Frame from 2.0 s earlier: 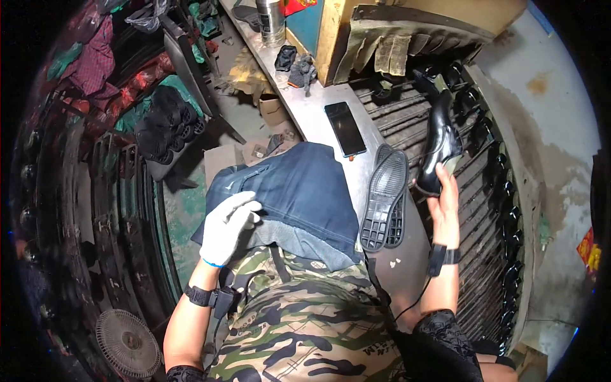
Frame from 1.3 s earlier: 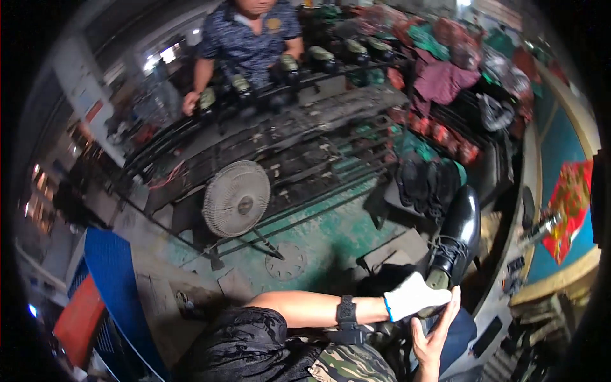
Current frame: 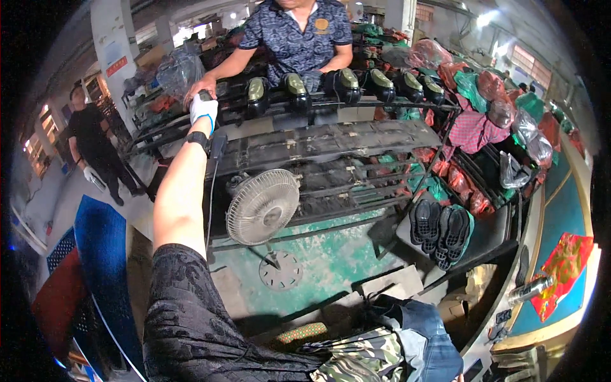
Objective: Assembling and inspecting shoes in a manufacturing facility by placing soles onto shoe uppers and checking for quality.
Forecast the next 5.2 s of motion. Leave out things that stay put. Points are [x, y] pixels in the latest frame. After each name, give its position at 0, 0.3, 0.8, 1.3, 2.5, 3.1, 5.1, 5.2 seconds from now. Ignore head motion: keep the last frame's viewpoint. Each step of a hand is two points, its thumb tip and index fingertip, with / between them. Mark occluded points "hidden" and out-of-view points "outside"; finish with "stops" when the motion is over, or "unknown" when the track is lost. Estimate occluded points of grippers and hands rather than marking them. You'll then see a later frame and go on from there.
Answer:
black dress shoe on green last: [506, 381] [506, 381] [506, 381] [506, 381] [506, 381] [506, 381] outside outside
left hand: [215, 102]/[203, 95] [210, 100]/[190, 99] [321, 88]/[307, 65] [356, 91]/[327, 70] [448, 314]/[455, 297] [423, 333]/[436, 325] stops
right hand: [455, 380]/[462, 374] outside/[455, 381] outside outside outside outside outside outside

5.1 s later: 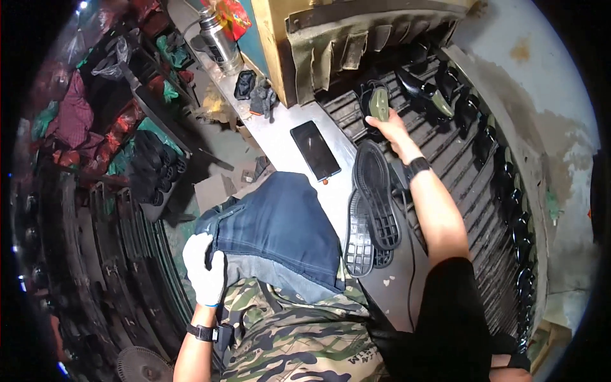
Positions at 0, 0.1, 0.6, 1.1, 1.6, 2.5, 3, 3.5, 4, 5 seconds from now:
black dress shoe on green last: [375, 103] [376, 102] [395, 98] [292, 83] [163, 194] [99, 355] hidden outside hidden hidden
black rubber sole: [377, 194] [377, 194] [377, 194] [377, 194] [377, 194] hidden hidden hidden hidden [393, 207]
left hand: [218, 255]/[209, 239] [217, 253]/[209, 238] [238, 218]/[235, 193] [222, 242]/[220, 223] [211, 258]/[177, 226] outside/[103, 353] unknown
right hand: [369, 120]/[384, 110] [367, 110]/[377, 106] [408, 105]/[397, 106] [308, 91]/[306, 90] [206, 266]/[214, 209] [269, 213]/[252, 199] [267, 209]/[255, 196] [261, 212]/[252, 198] [281, 223]/[268, 208] [388, 222]/[386, 214]

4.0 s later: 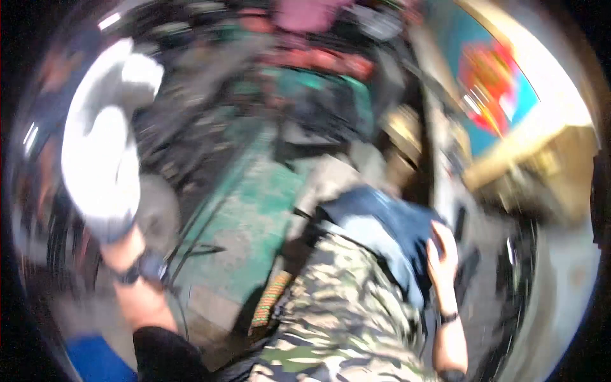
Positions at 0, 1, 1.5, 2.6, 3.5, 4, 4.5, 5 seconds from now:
black rubber sole: hidden [466, 288] [437, 240] [304, 143] [291, 109] stops
black rubber sole: [460, 283] [460, 283] [460, 283] [454, 251] [436, 227] [395, 165] [391, 157] [379, 163]
left hand: [106, 119]/[115, 68] [387, 247]/[391, 239] [420, 273]/[416, 241] [303, 143]/[301, 134] [322, 149]/[322, 141] [378, 196]/[370, 161] [363, 203]/[365, 159] [373, 202]/[371, 172]
right hand: [431, 241]/[434, 226] [461, 294]/[460, 290] [430, 278]/[439, 268] [459, 267]/[460, 260] [445, 244]/[450, 234] [407, 188]/[409, 179] [397, 189]/[393, 173] [385, 199]/[386, 179]

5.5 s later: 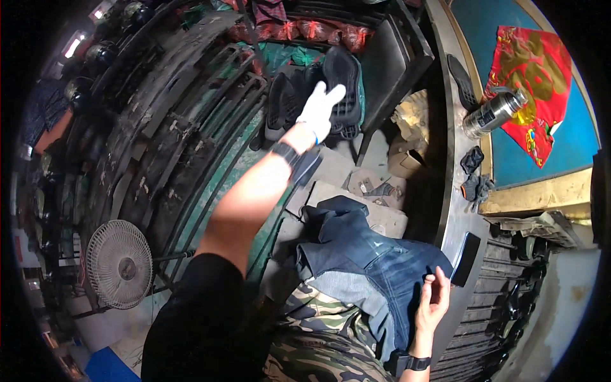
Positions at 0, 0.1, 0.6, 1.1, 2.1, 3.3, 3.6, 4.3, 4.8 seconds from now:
black rubber sole: hidden hidden hidden hidden hidden [509, 302] [487, 313] [466, 305] [393, 196]
black dress shoe on green last: hidden hidden hidden [516, 247] [504, 233] [483, 293] stops
blue denim cloth: [372, 267] [372, 267] [372, 267] [372, 267] [372, 267] [372, 267] [372, 267] [372, 267] [398, 275]
left hand: [338, 94]/[327, 82] [333, 89]/[320, 86] [378, 170]/[380, 158] [417, 324]/[435, 313] [416, 320]/[433, 310] [419, 316]/[434, 308] [469, 325]/[474, 299] [455, 310]/[461, 297] [379, 178]/[403, 199]
right hand: [428, 283]/[436, 270] [420, 281]/[428, 265] [415, 279]/[424, 267] [472, 273]/[476, 262] [494, 224]/[500, 231] [477, 333]/[500, 334] [455, 341]/[491, 350] [429, 339]/[469, 344] [339, 282]/[352, 252]

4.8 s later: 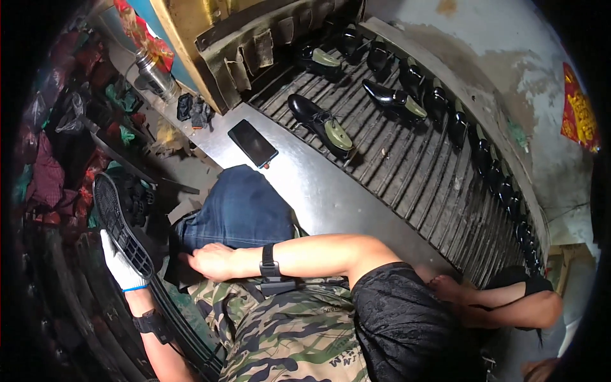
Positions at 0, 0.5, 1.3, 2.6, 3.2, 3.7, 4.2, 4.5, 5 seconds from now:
black rubber sole: [122, 224] [174, 214] [211, 234] [192, 241] [171, 271] [169, 272] [167, 253] [186, 249] [214, 242]
black dress shoe on green last: [323, 125] [323, 125] [323, 125] [326, 151] [203, 248] [192, 254] [192, 255] [161, 269] [202, 275]
blue denim cloth: [237, 222] [243, 270] [245, 266] [164, 327] stops
left hand: [110, 231]/[122, 221] [150, 218]/[165, 202] [203, 234]/[213, 225] [155, 222]/[160, 212] [137, 246]/[149, 209] [137, 244]/[149, 207] [168, 263]/[149, 209] [214, 322]/[208, 282] [196, 268]/[157, 254]
right hand: [206, 277]/[186, 256] [239, 323]/[212, 305] [371, 242]/[377, 239] [348, 183]/[318, 147] [237, 307]/[227, 234] [234, 303]/[221, 233] [235, 304]/[226, 234] [227, 237]/[199, 209] [207, 241]/[205, 222]

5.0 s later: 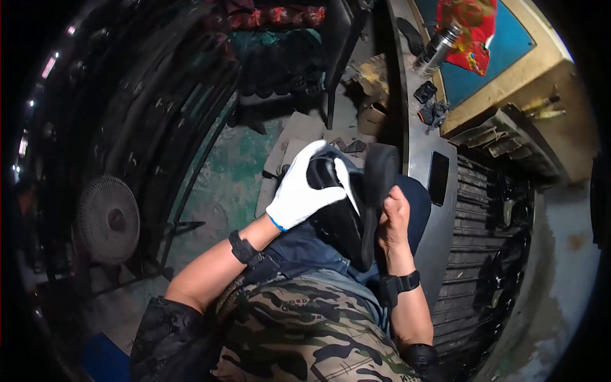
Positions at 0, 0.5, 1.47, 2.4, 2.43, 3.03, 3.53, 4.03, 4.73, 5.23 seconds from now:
black rubber sole: [376, 201] [417, 230] [412, 234] [398, 202] [398, 207] [468, 251] hidden hidden hidden hidden
black dress shoe on green last: [336, 205] [385, 208] [397, 223] [421, 212] [422, 213] [477, 255] [473, 272] stops
black rubber sole: hidden hidden hidden hidden hidden hidden hidden hidden [486, 210] [446, 236]
blue denim cloth: [320, 244] [320, 244] [320, 244] [320, 244] [320, 244] [330, 209] [321, 220] [313, 228] [329, 232] [328, 228]
left hand: [341, 196]/[319, 144] [386, 252]/[379, 168] [384, 235]/[389, 190] [385, 211]/[396, 203] [389, 209]/[399, 197] [318, 177]/[313, 152] [300, 197]/[292, 196] [298, 206]/[293, 205] [304, 201]/[301, 203] [310, 203]/[305, 202]
right hand: [388, 200]/[377, 177] [387, 259]/[451, 202] [404, 225]/[406, 210] [415, 233]/[408, 217] [419, 232]/[413, 217] [467, 264]/[484, 254] [474, 172]/[483, 166] [470, 129]/[473, 129] [465, 243]/[497, 246] [444, 276]/[468, 273]

